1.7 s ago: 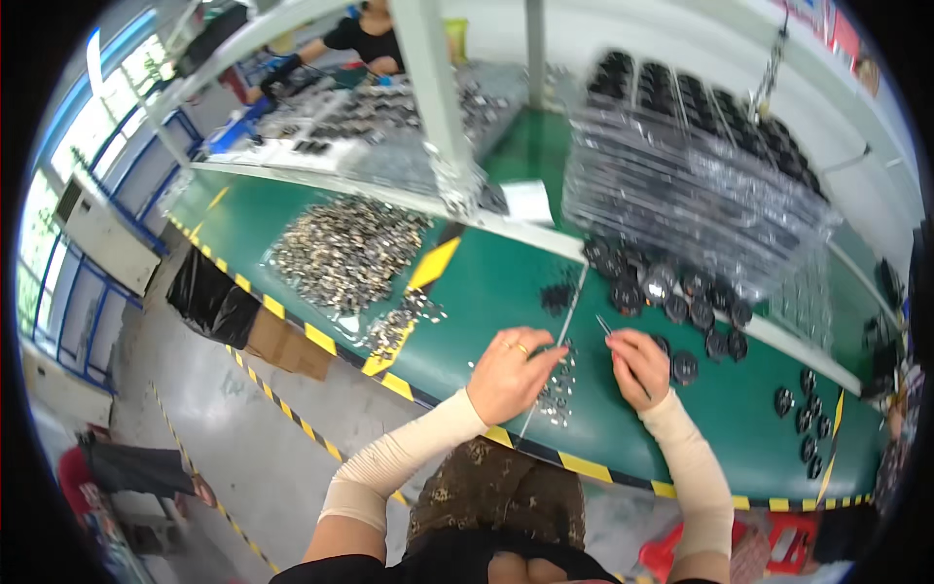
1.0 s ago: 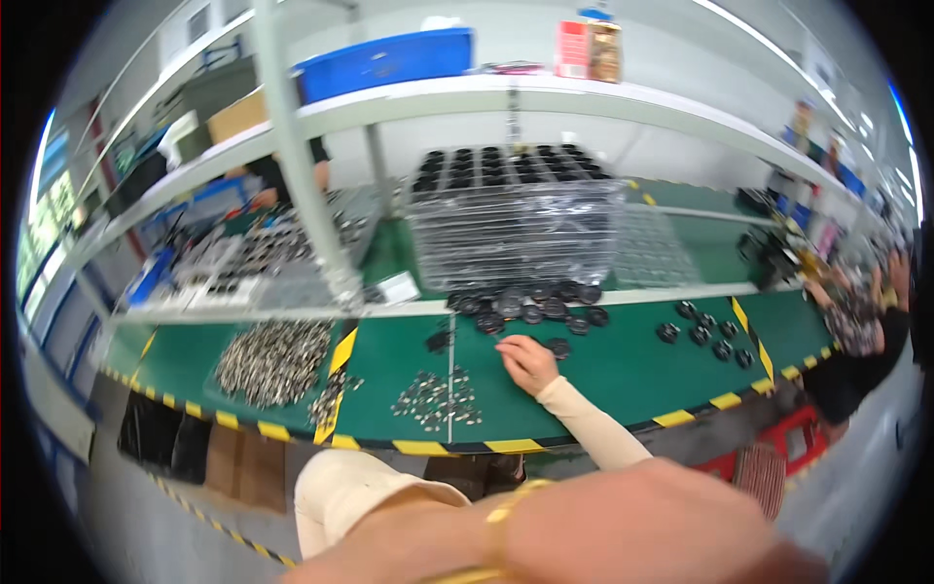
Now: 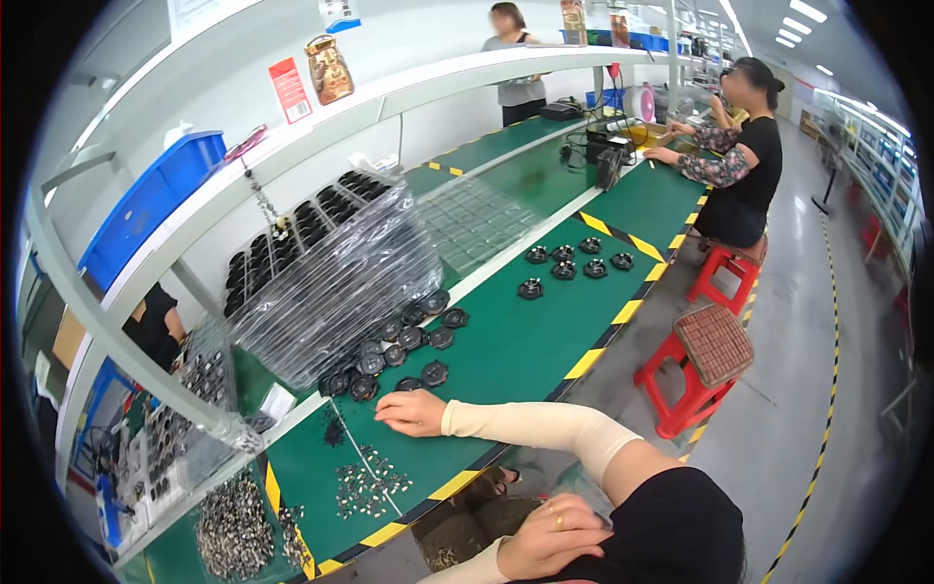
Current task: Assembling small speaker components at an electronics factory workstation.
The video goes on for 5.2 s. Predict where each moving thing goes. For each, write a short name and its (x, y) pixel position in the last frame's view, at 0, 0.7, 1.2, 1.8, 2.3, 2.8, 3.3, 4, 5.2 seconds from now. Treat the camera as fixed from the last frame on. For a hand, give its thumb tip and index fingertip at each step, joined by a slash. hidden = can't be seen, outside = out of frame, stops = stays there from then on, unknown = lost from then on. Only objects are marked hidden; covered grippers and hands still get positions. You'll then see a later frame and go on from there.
black metal tweezers: hidden hidden hidden hidden (454, 391) hidden hidden (420, 448) (424, 444)
round black speaker housing: (433, 374) (433, 374) (433, 374) (433, 374) (432, 377) (428, 362) (425, 405) stops
left hand: (598, 551)/(599, 538) (263, 499)/(250, 491) (275, 508)/(260, 499) (269, 512)/(260, 499) (378, 541)/(370, 527) (442, 504)/(433, 487) (398, 481)/(385, 464) (411, 485)/(399, 468) (413, 483)/(399, 469)
right hand: (389, 422)/(381, 418) (389, 432)/(382, 429) (379, 421)/(373, 418) (390, 420)/(378, 415) (441, 381)/(424, 374) (429, 377)/(422, 358) (414, 386)/(410, 380) (421, 453)/(408, 452) (419, 452)/(408, 451)

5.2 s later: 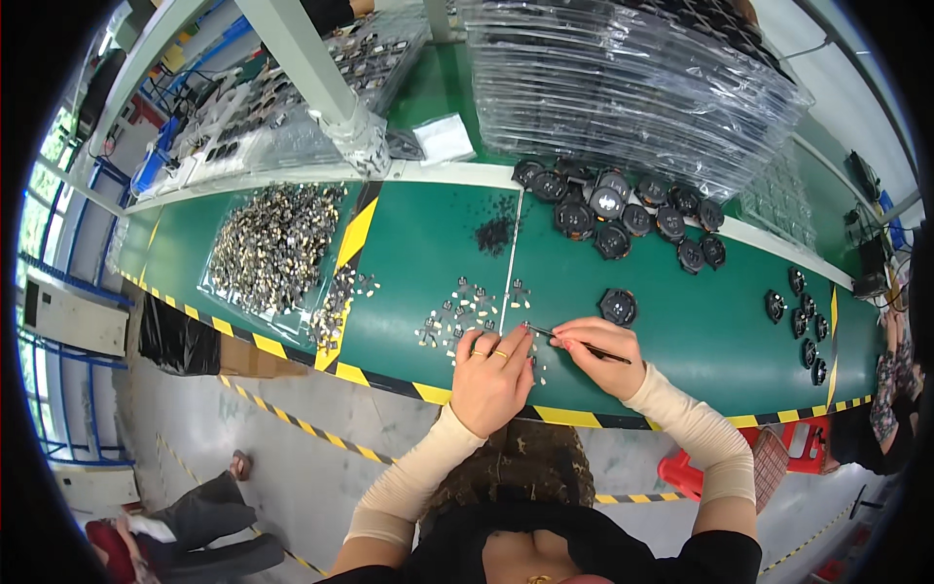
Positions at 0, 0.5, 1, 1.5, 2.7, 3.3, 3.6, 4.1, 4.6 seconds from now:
left hand: (525, 362)/(527, 338) (520, 359)/(525, 336) (496, 351)/(503, 328) (431, 321)/(430, 292) (442, 320)/(442, 291) unknown
right hand: (567, 345)/(559, 335) (568, 335)/(561, 323) (655, 306)/(642, 283) (705, 272)/(700, 255) (673, 283)/(665, 271) stops

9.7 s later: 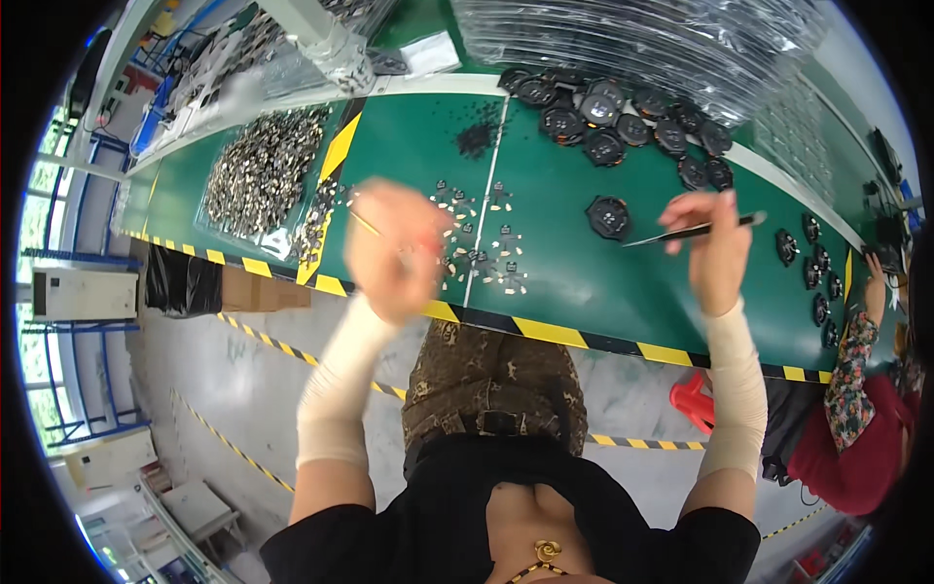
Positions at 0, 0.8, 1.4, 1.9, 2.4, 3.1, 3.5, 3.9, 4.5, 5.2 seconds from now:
black metal tweezers: (696, 229) (540, 262) (674, 206) (666, 280) (657, 286) (658, 284) (657, 285) (656, 284) (681, 281) (626, 261)
round black speaker housing: (609, 218) (609, 218) (609, 218) (592, 286) (591, 285) (590, 283) (589, 282) (589, 282) (591, 281) (620, 268)
small flex circuit with gold tabs: hidden (508, 241) (633, 164) (607, 261) (592, 275) (590, 277) (590, 278) (589, 279) (589, 278) hidden
left hand: (435, 229)/(442, 220) (498, 275)/(507, 258) (565, 276)/(591, 246) (570, 317)/(585, 298) unknown
right hand: (727, 187)/(671, 213) (570, 294)/(543, 276) (671, 202)/(664, 182) (663, 275)/(667, 270) (650, 281)/(661, 276) (649, 278)/(660, 275) (651, 279)/(662, 277) (650, 278)/(660, 275) (666, 271)/(671, 254) (619, 271)/(632, 255)

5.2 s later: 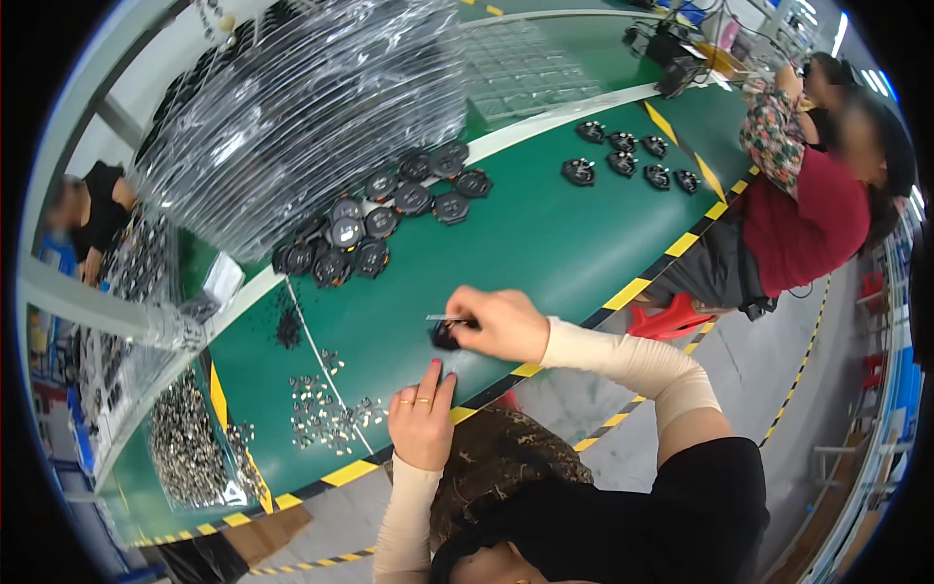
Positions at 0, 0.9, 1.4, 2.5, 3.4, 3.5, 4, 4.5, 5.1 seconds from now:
black metal tweezers: (455, 318) (445, 300) (440, 289) (394, 395) (500, 306) (501, 315) (494, 323) (491, 320) (486, 319)
round black speaker housing: (450, 331) (580, 173) stops
round black speaker housing: (451, 207) (451, 207) (428, 271) (416, 302) (438, 353) (439, 363) stops
small flex circuit with gold tabs: hidden hidden (377, 404) (377, 394) (451, 308) (448, 325) (449, 353) stops
left hand: (442, 398)/(448, 375) (442, 396)/(451, 374) (453, 395)/(452, 368) (393, 419)/(384, 408) (442, 389)/(447, 364) (449, 397)/(447, 375) (444, 401)/(444, 381) stops
right hand: (457, 330)/(456, 310) (513, 222)/(503, 204) (437, 290)/(431, 266) (448, 400)/(418, 404) (501, 301)/(492, 293) (496, 311)/(492, 304) (487, 322)/(494, 311) (483, 320)/(490, 310) (479, 318)/(482, 307)

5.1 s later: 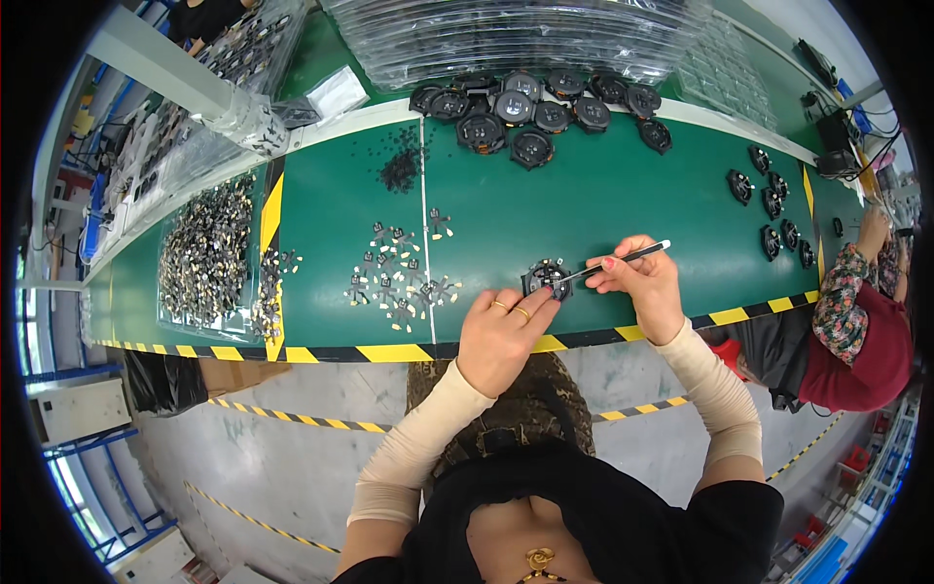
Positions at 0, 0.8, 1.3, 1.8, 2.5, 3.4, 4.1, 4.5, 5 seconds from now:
black metal tweezers: (614, 263) (562, 265) (543, 266) hidden hidden (758, 121) (718, 99) (731, 103) hidden
round black speaker housing: (547, 280) (545, 278) (537, 281) (767, 160) (758, 158) stops
small flex circuit with gold tabs: (549, 274) (543, 272) hidden hidden (760, 157) stops
left hand: (530, 324)/(552, 302) (526, 313)/(547, 303) (524, 321)/(541, 302) (517, 321)/(540, 307) (508, 324)/(528, 311) (504, 325)/(524, 312) (507, 323)/(528, 312) (510, 325)/(531, 310) (510, 326)/(536, 307)
right hand: (609, 258)/(616, 249) (559, 279)/(555, 251) (548, 286)/(545, 263) (774, 162)/(781, 156) (783, 188)/(790, 191) (755, 130)/(759, 120) (714, 106)/(718, 101) (726, 105)/(727, 102) (631, 147)/(635, 127)

